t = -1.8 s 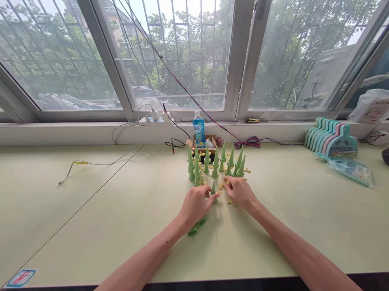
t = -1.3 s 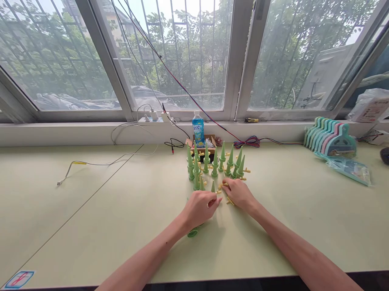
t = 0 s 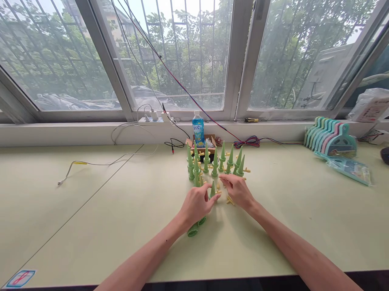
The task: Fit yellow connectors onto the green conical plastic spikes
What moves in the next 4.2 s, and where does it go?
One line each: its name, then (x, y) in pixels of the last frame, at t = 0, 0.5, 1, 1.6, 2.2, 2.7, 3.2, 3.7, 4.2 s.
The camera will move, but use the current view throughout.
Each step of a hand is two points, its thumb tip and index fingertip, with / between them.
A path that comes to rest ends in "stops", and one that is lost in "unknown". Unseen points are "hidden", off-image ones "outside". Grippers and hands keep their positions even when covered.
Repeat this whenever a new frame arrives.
green conical plastic spike: (213, 192) (213, 191) (209, 186) (210, 186) (208, 183) stops
small yellow connector: (221, 178) (221, 177) (220, 173) (218, 177) (216, 181) (215, 183) stops
left hand: (218, 195)/(213, 193) (215, 194)/(208, 200) (214, 186)/(208, 193) (214, 186)/(209, 193) (212, 184)/(210, 189) (211, 184)/(211, 187) (213, 186)/(212, 190) stops

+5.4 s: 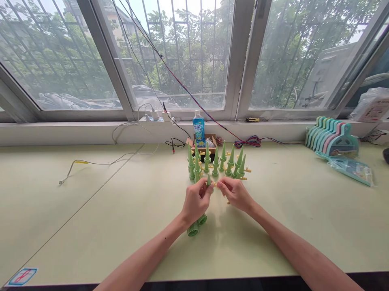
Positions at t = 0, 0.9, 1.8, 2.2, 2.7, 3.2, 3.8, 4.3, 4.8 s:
right hand: (218, 183)/(221, 192) (218, 183)/(219, 188) (218, 185)/(218, 188) (219, 180)/(226, 195) (218, 183)/(224, 193) (218, 183)/(217, 187) (219, 180)/(228, 197) (218, 184)/(220, 190) (220, 181)/(220, 189)

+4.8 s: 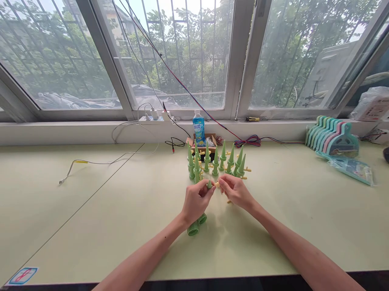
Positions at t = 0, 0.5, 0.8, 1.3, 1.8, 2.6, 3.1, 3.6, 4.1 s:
right hand: (220, 181)/(220, 188) (218, 180)/(226, 196) (218, 181)/(220, 189) (219, 180)/(227, 197) (218, 183)/(221, 191) (218, 183)/(222, 193) (217, 184)/(217, 187) (218, 181)/(224, 193) (218, 184)/(220, 190)

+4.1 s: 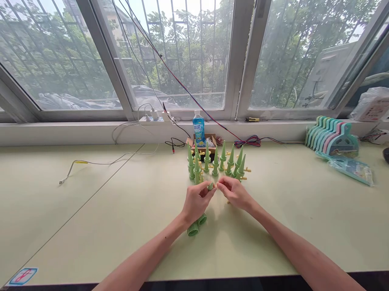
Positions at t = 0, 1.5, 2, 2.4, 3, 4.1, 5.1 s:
small yellow connector: (216, 185) hidden (205, 184) (205, 184) (205, 184) hidden hidden
green conical plastic spike: (202, 219) (202, 219) (202, 219) (202, 219) (203, 213) (207, 194) (208, 202)
small yellow connector: (229, 202) (229, 202) (229, 202) (227, 198) (225, 192) (221, 191) (219, 193)
left hand: (215, 189)/(214, 192) (211, 191)/(206, 197) (209, 187)/(200, 198) (203, 203)/(197, 208) (198, 201)/(198, 209) (209, 189)/(208, 187) (213, 198)/(210, 200)
right hand: (218, 184)/(220, 190) (222, 181)/(223, 187) (224, 184)/(229, 192) (223, 194)/(232, 198) (227, 194)/(230, 197) (220, 186)/(227, 193) (222, 187)/(220, 193)

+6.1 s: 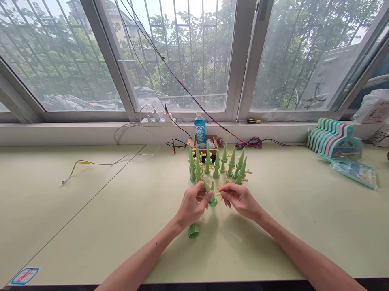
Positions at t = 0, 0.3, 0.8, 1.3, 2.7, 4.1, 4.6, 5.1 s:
green conical plastic spike: (210, 196) (210, 196) (211, 196) (211, 197) (212, 197) (220, 204) (217, 200) (221, 195)
left hand: (214, 193)/(210, 197) (214, 193)/(210, 196) (214, 193)/(210, 197) (214, 194)/(210, 196) (215, 196)/(211, 198) (218, 198)/(210, 209) (220, 202)/(215, 200) (219, 200)/(216, 200)
right hand: (223, 193)/(220, 195) (222, 194)/(219, 196) (223, 194)/(219, 196) (222, 194)/(219, 197) (220, 196)/(223, 202) (226, 192)/(228, 201) (224, 193)/(229, 205) (228, 190)/(232, 202)

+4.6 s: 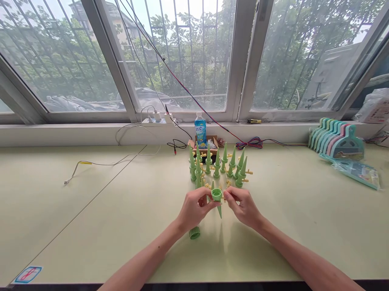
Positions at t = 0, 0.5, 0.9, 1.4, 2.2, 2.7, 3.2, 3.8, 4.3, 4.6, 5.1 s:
green conical plastic spike: (218, 200) (221, 195) (219, 199) (218, 199) (221, 201) (220, 202) (222, 194) (218, 197) (221, 200) (221, 194) (222, 203)
left hand: (220, 203)/(216, 201) (220, 200)/(217, 200) (217, 195)/(214, 210) (220, 203)/(216, 205) (217, 196)/(213, 210) (221, 204)/(218, 203) (218, 199)/(215, 196) (218, 195)/(215, 208) (218, 204)/(223, 202) (217, 198)/(215, 196) (219, 199)/(213, 209)

